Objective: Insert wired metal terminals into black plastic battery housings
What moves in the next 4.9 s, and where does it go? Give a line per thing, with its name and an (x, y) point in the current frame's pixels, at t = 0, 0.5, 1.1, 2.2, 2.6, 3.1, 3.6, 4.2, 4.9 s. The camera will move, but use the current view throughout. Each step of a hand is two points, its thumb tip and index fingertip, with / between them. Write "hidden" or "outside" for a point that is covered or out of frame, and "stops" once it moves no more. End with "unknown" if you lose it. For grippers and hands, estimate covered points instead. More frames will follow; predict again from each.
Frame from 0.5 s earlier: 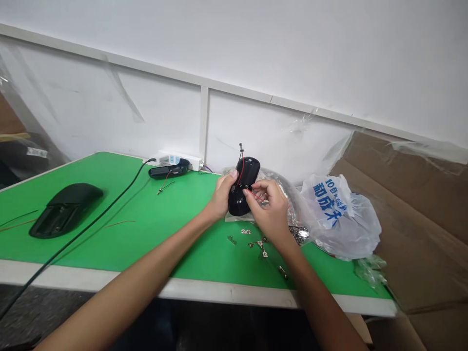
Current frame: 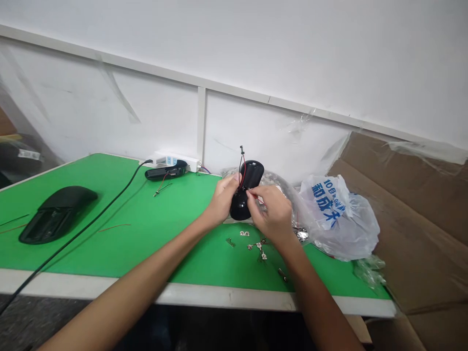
left hand: (243, 173)/(248, 186) (251, 186)/(250, 177) (251, 189)/(252, 177) (244, 188)/(249, 183) (245, 186)/(250, 183) (250, 185)/(255, 181) (247, 185)/(253, 181) (247, 184)/(252, 181) (245, 183)/(248, 175)
right hand: (250, 195)/(245, 196) (252, 193)/(248, 197) (253, 196)/(248, 199) (253, 201)/(247, 204) (253, 200)/(250, 202) (255, 200)/(252, 202) (253, 203)/(247, 202) (258, 195)/(256, 195) (255, 192)/(254, 192)

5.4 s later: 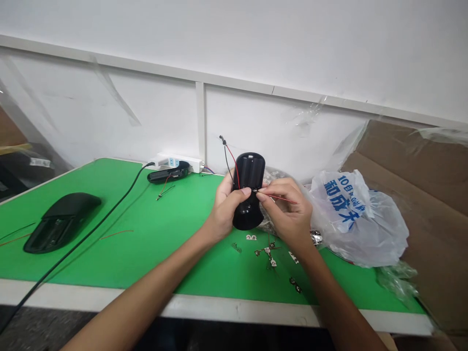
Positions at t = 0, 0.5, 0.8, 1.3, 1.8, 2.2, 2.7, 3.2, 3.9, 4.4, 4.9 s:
left hand: (252, 189)/(253, 173) (254, 190)/(253, 175) (254, 190)/(253, 177) (254, 190)/(253, 177) (256, 189)/(255, 177) (256, 190)/(255, 178) (253, 190)/(254, 181) (256, 193)/(255, 179) (257, 193)/(256, 181) (248, 194)/(251, 179) (259, 212)/(264, 176)
right hand: (261, 194)/(260, 195) (259, 196)/(257, 196) (260, 196)/(256, 197) (260, 196)/(257, 197) (261, 195)/(259, 197) (261, 195)/(258, 197) (261, 198)/(256, 198) (261, 197)/(257, 198) (260, 199)/(252, 199) (251, 204)/(259, 205) (261, 193)/(258, 201)

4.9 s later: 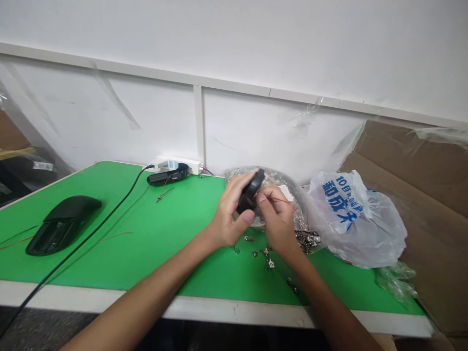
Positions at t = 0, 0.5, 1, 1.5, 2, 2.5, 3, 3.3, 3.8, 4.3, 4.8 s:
black plastic battery housing: (250, 192) (258, 195) (261, 196) (260, 196) (257, 195) (256, 200) (258, 200) (259, 200) (254, 194) (249, 198) (242, 182)
metal terminal with red wire: (260, 196) (276, 192) (277, 191) (275, 191) hidden hidden hidden hidden hidden hidden (259, 189)
left hand: (254, 214)/(260, 178) (272, 217)/(269, 174) (266, 214)/(267, 180) (266, 215)/(265, 180) (260, 205)/(258, 181) (259, 209)/(258, 186) (260, 210)/(262, 186) (260, 209)/(263, 185) (258, 207)/(257, 181) (254, 209)/(255, 180) (246, 191)/(240, 172)
right hand: (258, 195)/(255, 202) (263, 190)/(264, 199) (264, 188)/(265, 197) (261, 189)/(261, 196) (261, 189)/(260, 192) (257, 190)/(259, 193) (258, 191)/(260, 194) (258, 193)/(260, 194) (258, 188)/(256, 192) (254, 190)/(254, 198) (264, 184)/(266, 196)

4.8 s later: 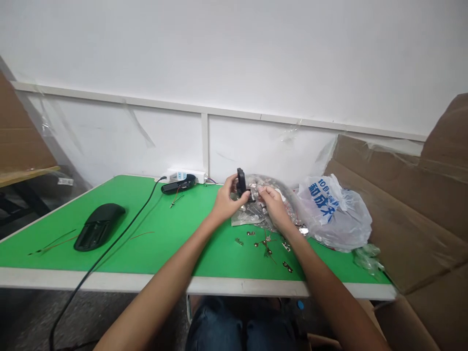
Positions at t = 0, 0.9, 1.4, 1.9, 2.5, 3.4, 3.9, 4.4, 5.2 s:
black plastic battery housing: (242, 186) (239, 191) (211, 179) (183, 180) (226, 185) (241, 192) (240, 192) (237, 193) (241, 195)
metal terminal with red wire: (256, 191) (251, 194) (249, 198) (215, 188) stops
metal terminal with red wire: hidden hidden hidden hidden hidden (258, 244) (256, 246) (241, 198) (252, 191)
left hand: (246, 193)/(240, 178) (252, 191)/(246, 184) (219, 174)/(215, 171) (182, 172)/(177, 172) (226, 174)/(235, 179) (243, 179)/(252, 190) (242, 179)/(251, 191) (235, 180)/(246, 187) (239, 180)/(247, 191)
right hand: (259, 186)/(262, 197) (251, 190)/(251, 198) (247, 199)/(255, 209) (213, 190)/(219, 194) (265, 231)/(264, 235) (262, 247)/(258, 246) (259, 248)/(256, 247) (243, 207)/(246, 204) (251, 190)/(249, 190)

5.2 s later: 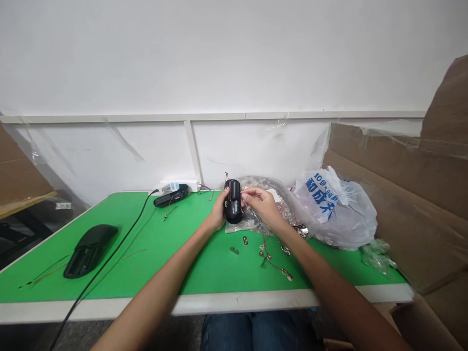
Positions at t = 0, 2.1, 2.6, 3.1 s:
metal terminal with red wire: (242, 196) (241, 209) (238, 204) (239, 204)
right hand: (240, 195)/(240, 195) (242, 205)/(241, 203) stops

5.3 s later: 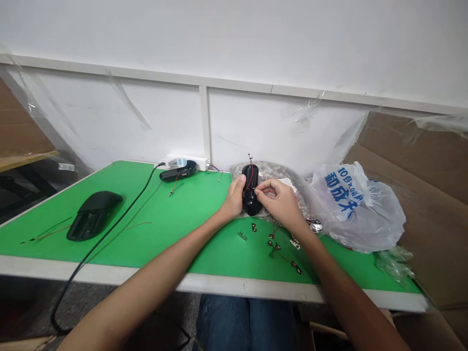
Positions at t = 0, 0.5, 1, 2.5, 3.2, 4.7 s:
metal terminal with red wire: (254, 190) (254, 190) (255, 190) (259, 184) stops
right hand: (256, 191)/(257, 191) (256, 191)/(256, 191) (257, 192)/(257, 192) (257, 184)/(257, 181) (260, 181)/(258, 183) (259, 181)/(259, 184)

